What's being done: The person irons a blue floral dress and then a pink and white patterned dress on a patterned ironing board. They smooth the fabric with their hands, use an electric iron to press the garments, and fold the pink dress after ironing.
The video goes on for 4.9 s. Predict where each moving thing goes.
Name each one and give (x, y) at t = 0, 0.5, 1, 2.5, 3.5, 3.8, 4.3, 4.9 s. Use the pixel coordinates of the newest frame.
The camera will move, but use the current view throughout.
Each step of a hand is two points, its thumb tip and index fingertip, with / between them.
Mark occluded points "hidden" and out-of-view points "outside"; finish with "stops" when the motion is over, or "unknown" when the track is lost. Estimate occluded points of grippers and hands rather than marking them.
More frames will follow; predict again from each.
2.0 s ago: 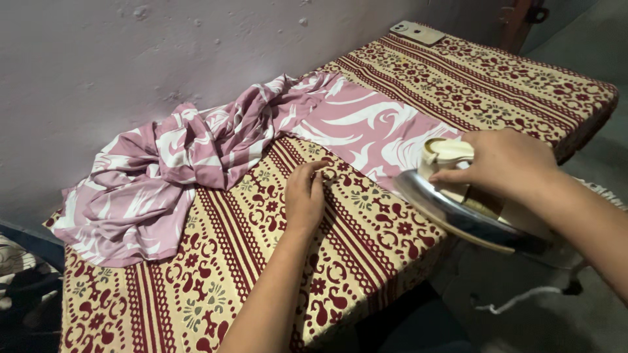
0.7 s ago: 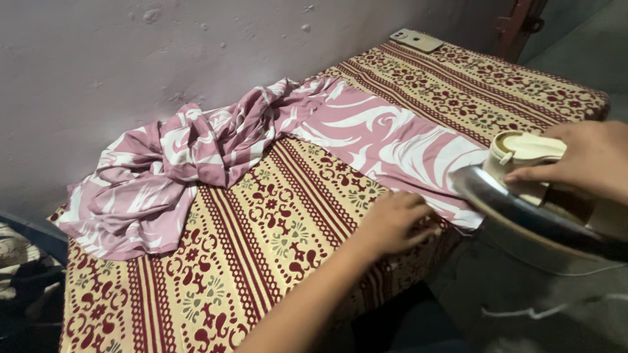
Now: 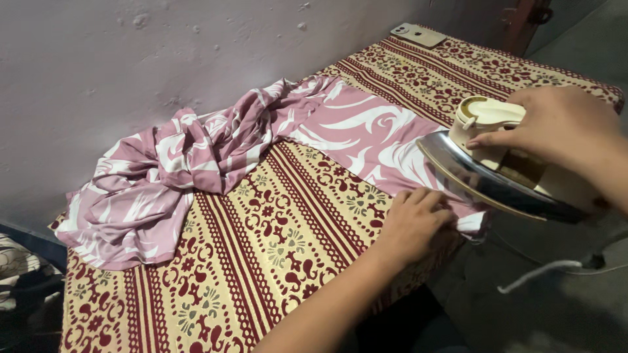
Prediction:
cream and chrome electric iron: (505, 165) (454, 181) (449, 133) (373, 134) (350, 125) (371, 85) (359, 126) (423, 97)
left hand: (446, 235)/(453, 216) (437, 255)/(448, 249) (373, 173)/(370, 165) (305, 147)/(293, 126) (297, 146)/(286, 126) (296, 146)/(285, 125) (297, 145)/(291, 122) (300, 143)/(298, 127)
right hand: (480, 145)/(515, 122) (424, 168)/(454, 147) (417, 118)/(447, 97) (359, 133)/(376, 111) (335, 124)/(353, 108) (350, 78)/(374, 64) (343, 131)/(360, 112) (403, 88)/(429, 74)

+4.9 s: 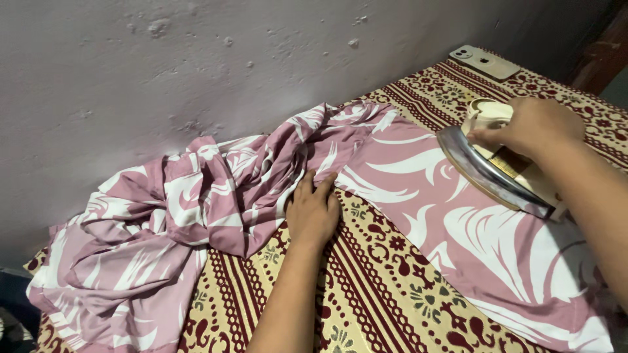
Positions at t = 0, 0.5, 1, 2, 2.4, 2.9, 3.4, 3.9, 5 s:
cream and chrome electric iron: (502, 162) (556, 344) outside outside outside outside outside stops
pink and white patterned dress: (265, 181) (265, 181) (265, 181) (265, 181) (265, 181) (271, 179) (249, 203) (197, 248) (244, 153)
left hand: (333, 196)/(331, 174) (330, 195)/(327, 173) (330, 192)/(327, 172) (464, 216)/(471, 198) (475, 209)/(473, 189) (348, 158)/(330, 136) (279, 168)/(267, 165) (140, 203)/(175, 192) (317, 98)/(323, 103)
right hand: (470, 142)/(503, 127) (466, 279)/(496, 239) (524, 189)/(569, 178) (556, 207)/(606, 193) (598, 80)/outside outside (411, 228)/(443, 177) (161, 200)/(127, 149) (451, 185)/(448, 170)

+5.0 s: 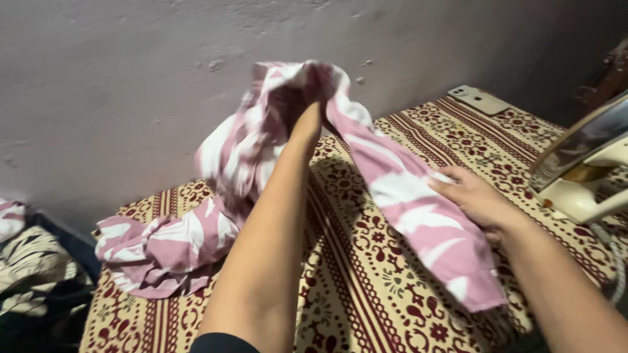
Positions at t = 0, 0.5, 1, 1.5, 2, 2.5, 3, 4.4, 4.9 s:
cream and chrome electric iron: (587, 162) (587, 162) (587, 162) (587, 162) (587, 162) (587, 162) (587, 162) outside (627, 154)
pink and white patterned dress: (270, 152) (294, 172) (220, 223) (249, 232) (267, 175) (268, 176) (272, 190) (262, 207) (262, 207)
left hand: (332, 115)/(338, 120) (290, 201)/(283, 169) (132, 192)/(124, 184) (270, 201)/(279, 193) (319, 131)/(314, 115) (422, 223)/(411, 210) (474, 301)/(491, 281) (507, 322)/(511, 292) (506, 320)/(510, 292)
right hand: (435, 185)/(436, 175) (441, 262)/(442, 227) (423, 247)/(412, 243) (447, 241)/(433, 233) (499, 245)/(495, 227) (455, 229)/(474, 198) (511, 217)/(525, 205) (620, 154)/outside outside

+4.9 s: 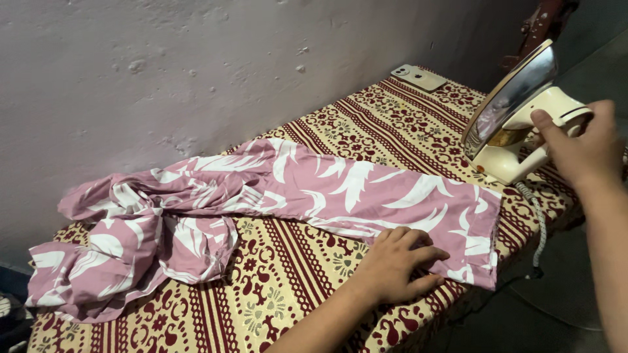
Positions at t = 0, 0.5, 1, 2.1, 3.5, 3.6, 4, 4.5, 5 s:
cream and chrome electric iron: (522, 118) (521, 117) (493, 134) (298, 174) (266, 148) (262, 153) (161, 211) (256, 153) (185, 215)
left hand: (440, 281)/(445, 255) (434, 274)/(437, 254) (424, 290)/(437, 255) (273, 223)/(263, 205) (248, 199)/(247, 184) (247, 198)/(246, 182) (223, 187)/(233, 177) (227, 184)/(238, 188) (230, 185)/(235, 182)
right hand: (539, 117)/(578, 118) (598, 90)/(541, 105) (482, 112)/(508, 105) (313, 173)/(333, 152) (289, 139)/(315, 122) (290, 146)/(314, 128) (268, 230)/(286, 191) (282, 145)/(306, 125) (299, 234)/(319, 194)

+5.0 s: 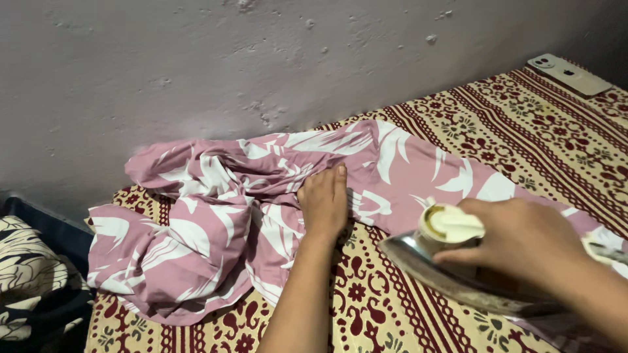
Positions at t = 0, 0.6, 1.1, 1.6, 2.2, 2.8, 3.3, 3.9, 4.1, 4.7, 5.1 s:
cream and chrome electric iron: (466, 263) (503, 205) (566, 244) (569, 251) outside outside outside outside outside (575, 287) (531, 224)
left hand: (341, 172)/(340, 168) (355, 173)/(348, 163) (519, 160)/(530, 154) (516, 162)/(524, 158) outside (582, 335)/(563, 323) outside (490, 262)/(490, 246) (439, 250)/(428, 226) (382, 223)/(364, 193) (344, 209)/(316, 186)
right hand: (437, 255)/(459, 207) (474, 192)/(505, 173) (521, 232)/(552, 208) (535, 248)/(556, 219) (617, 210)/outside (613, 347)/outside (603, 206)/outside outside (597, 263)/outside (550, 272)/(563, 239) (492, 201)/(532, 189)

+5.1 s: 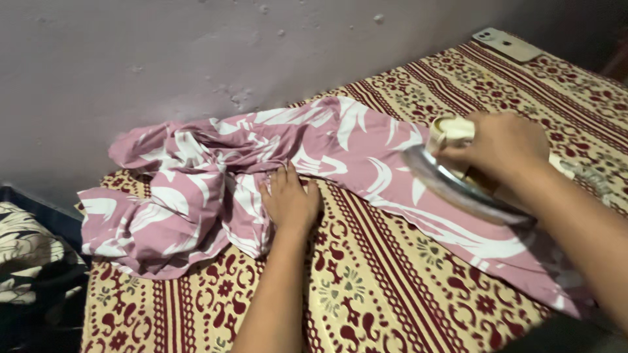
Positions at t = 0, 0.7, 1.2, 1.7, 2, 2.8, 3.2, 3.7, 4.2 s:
cream and chrome electric iron: (469, 175) (429, 218) (412, 126) (379, 193) (383, 139) (379, 194) (352, 161) (432, 217) (433, 188)
left hand: (313, 181)/(287, 163) (313, 177)/(290, 162) (311, 172)/(283, 161) (296, 160)/(281, 158) (300, 160)/(280, 161) (291, 158)/(273, 157) (282, 157)/(273, 154) (299, 163)/(294, 160) (300, 160)/(283, 157)
right hand: (435, 158)/(469, 145) (407, 206)/(425, 176) (385, 112)/(417, 99) (356, 184)/(369, 152) (358, 128)/(385, 111) (358, 190)/(368, 153) (323, 158)/(349, 133) (407, 212)/(423, 174) (404, 174)/(432, 150)

